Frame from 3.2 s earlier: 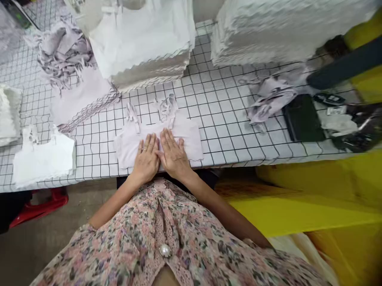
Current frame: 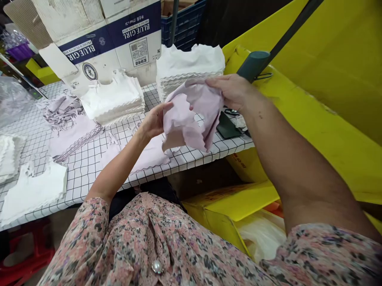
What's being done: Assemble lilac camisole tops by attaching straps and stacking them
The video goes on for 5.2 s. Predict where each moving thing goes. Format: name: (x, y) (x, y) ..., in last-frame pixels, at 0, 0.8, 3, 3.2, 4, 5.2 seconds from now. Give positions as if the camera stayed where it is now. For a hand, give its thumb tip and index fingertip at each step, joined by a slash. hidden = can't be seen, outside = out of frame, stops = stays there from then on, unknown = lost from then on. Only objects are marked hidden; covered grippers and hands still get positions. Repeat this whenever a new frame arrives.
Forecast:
lilac camisole top: (191, 111) (173, 127) (168, 115) (156, 101) (101, 115) (113, 113)
left hand: (174, 104)/(181, 106) (173, 111)/(174, 113) (170, 87)/(168, 95) (143, 72)/(151, 81) unknown

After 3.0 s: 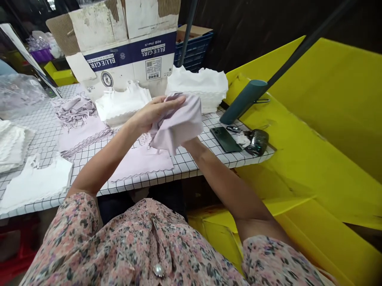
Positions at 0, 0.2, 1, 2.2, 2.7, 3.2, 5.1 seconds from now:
lilac camisole top: (178, 123) (168, 110) (117, 115) (128, 115) (127, 133) (125, 135) (133, 96)
left hand: (184, 99)/(181, 105) (163, 83)/(167, 92) unknown

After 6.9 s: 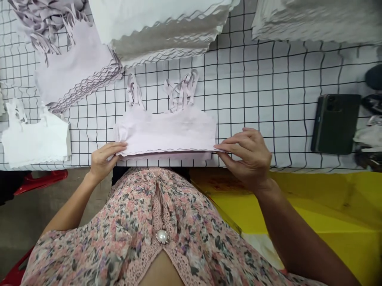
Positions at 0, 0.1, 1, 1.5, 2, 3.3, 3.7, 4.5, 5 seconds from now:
lilac camisole top: (167, 132) (167, 135) (162, 143) (161, 141) (161, 142) (154, 141) (164, 142) (168, 143) (168, 142)
left hand: (119, 153)/(127, 151) (123, 157)/(130, 154) (135, 105)/(130, 107) (136, 107)/(133, 109) (135, 107)/(134, 109) (132, 104)/(133, 108) (149, 129)/(143, 125) (152, 132)/(149, 135) (152, 132)/(149, 135)
right hand: (214, 148)/(212, 150) (206, 157)/(204, 151) (145, 87)/(146, 95) (124, 75)/(129, 75) (121, 82)/(127, 84) (130, 106)/(135, 109) (149, 116)/(150, 118) (152, 126)/(152, 130) (151, 126)/(153, 131)

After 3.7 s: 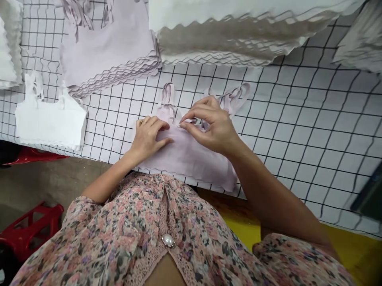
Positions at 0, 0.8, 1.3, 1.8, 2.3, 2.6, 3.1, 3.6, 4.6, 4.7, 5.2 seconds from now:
lilac camisole top: (186, 155) (190, 156) (189, 156) (188, 156) (192, 151) (195, 150) (196, 151) (201, 149) (209, 143) (206, 145) (190, 147)
left hand: (172, 136)/(166, 130) (174, 139)/(170, 141) (174, 139)/(169, 142) (173, 138)/(167, 142) (172, 139)/(165, 141) (171, 139)/(165, 140) (184, 111)/(175, 113) (164, 77)/(165, 86) (172, 121)/(177, 101) (176, 148)/(179, 117) (210, 122)/(216, 118)
right hand: (180, 123)/(180, 125) (177, 134)/(175, 138) (176, 134)/(176, 139) (170, 135)/(171, 138) (170, 106)/(174, 105) (169, 86)/(170, 90) (172, 86)/(166, 85) (169, 163)/(160, 141) (170, 165)/(169, 138) (173, 159)/(167, 138) (244, 76)/(250, 83)

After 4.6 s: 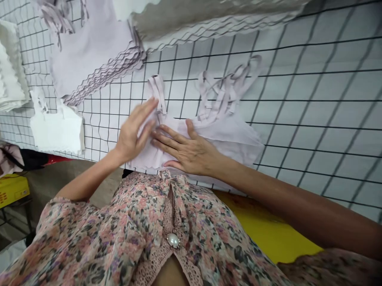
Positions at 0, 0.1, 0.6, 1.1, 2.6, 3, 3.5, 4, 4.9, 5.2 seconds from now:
lilac camisole top: (197, 143) (195, 145) (191, 142) (199, 149) (199, 159) (191, 150) stops
left hand: (154, 123)/(160, 100) (165, 150)/(164, 116) (197, 119)/(205, 113) (268, 82)/(296, 42) (261, 110)/(239, 117) (209, 136)/(207, 131) (212, 138)/(206, 138) (214, 138)/(205, 139) (213, 139)/(202, 140) (210, 141)/(202, 142)
right hand: (162, 166)/(153, 141) (165, 160)/(154, 141) (250, 50)/(262, 56) (311, 30)/(276, 42) (246, 115)/(241, 115) (230, 129)/(231, 133) (219, 133)/(218, 138) (218, 132)/(218, 139) (212, 133)/(207, 138) (218, 121)/(223, 123)

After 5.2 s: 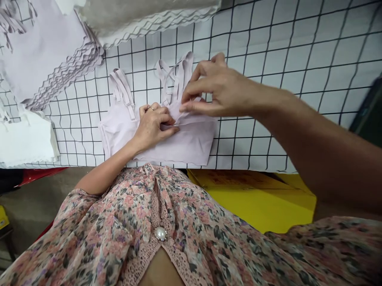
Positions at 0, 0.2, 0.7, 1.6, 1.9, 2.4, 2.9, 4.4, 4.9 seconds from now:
lilac camisole top: (161, 139) (161, 136) (154, 140) (154, 140) (154, 140) (148, 137) (151, 141) (153, 143) (89, 104)
small stack of lilac camisoles: hidden hidden hidden hidden hidden (152, 133) (154, 137) (159, 142) (100, 105)
left hand: (175, 127)/(170, 129) (174, 128)/(169, 130) (154, 142)/(157, 122) (130, 149)/(116, 128) (113, 142)/(99, 127) (120, 141)/(104, 132) (119, 139)/(105, 133) (118, 134)/(115, 131) unknown
right hand: (175, 107)/(181, 109) (181, 65)/(190, 79) (182, 105)/(171, 66) (184, 142)/(202, 115) (208, 138)/(227, 118) (178, 132)/(204, 121) unknown

